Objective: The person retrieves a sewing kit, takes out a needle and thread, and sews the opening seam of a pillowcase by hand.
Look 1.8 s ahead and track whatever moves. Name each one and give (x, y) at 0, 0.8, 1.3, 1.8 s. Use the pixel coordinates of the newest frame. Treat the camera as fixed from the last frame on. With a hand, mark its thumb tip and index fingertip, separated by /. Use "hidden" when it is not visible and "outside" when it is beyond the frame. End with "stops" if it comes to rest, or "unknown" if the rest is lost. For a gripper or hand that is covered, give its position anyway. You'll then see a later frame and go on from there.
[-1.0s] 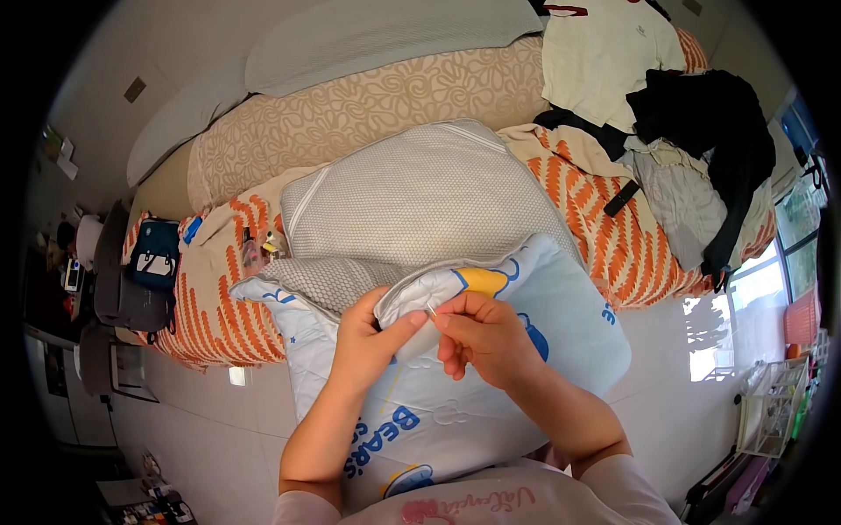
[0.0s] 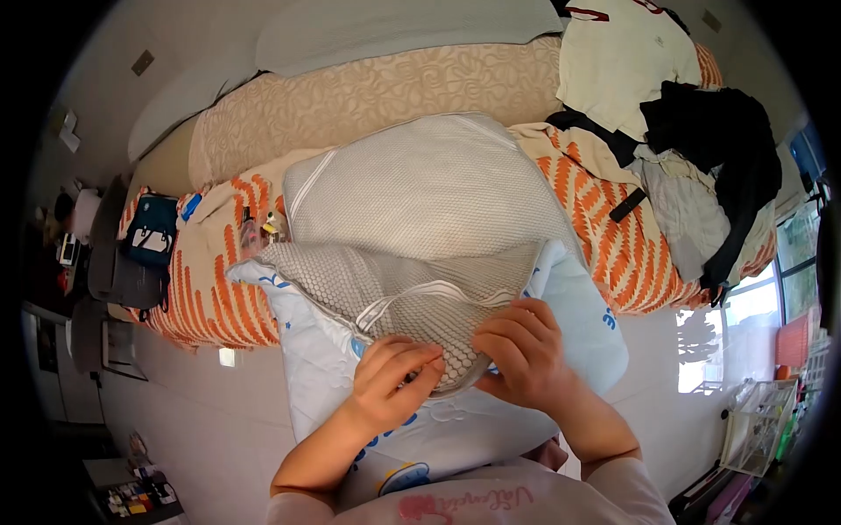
light blue printed pillowcase with grey mesh backing: (440, 315) (426, 326) stops
sewing needle with thread: (476, 352) (493, 243) (624, 190) (743, 185)
left hand: (429, 368)/(436, 364) (432, 370)/(433, 355) (431, 389)/(434, 372) (429, 435)/(432, 437)
right hand: (462, 378)/(481, 342) (521, 234)/(510, 238) (652, 193)/(641, 189) (754, 189)/(749, 187)

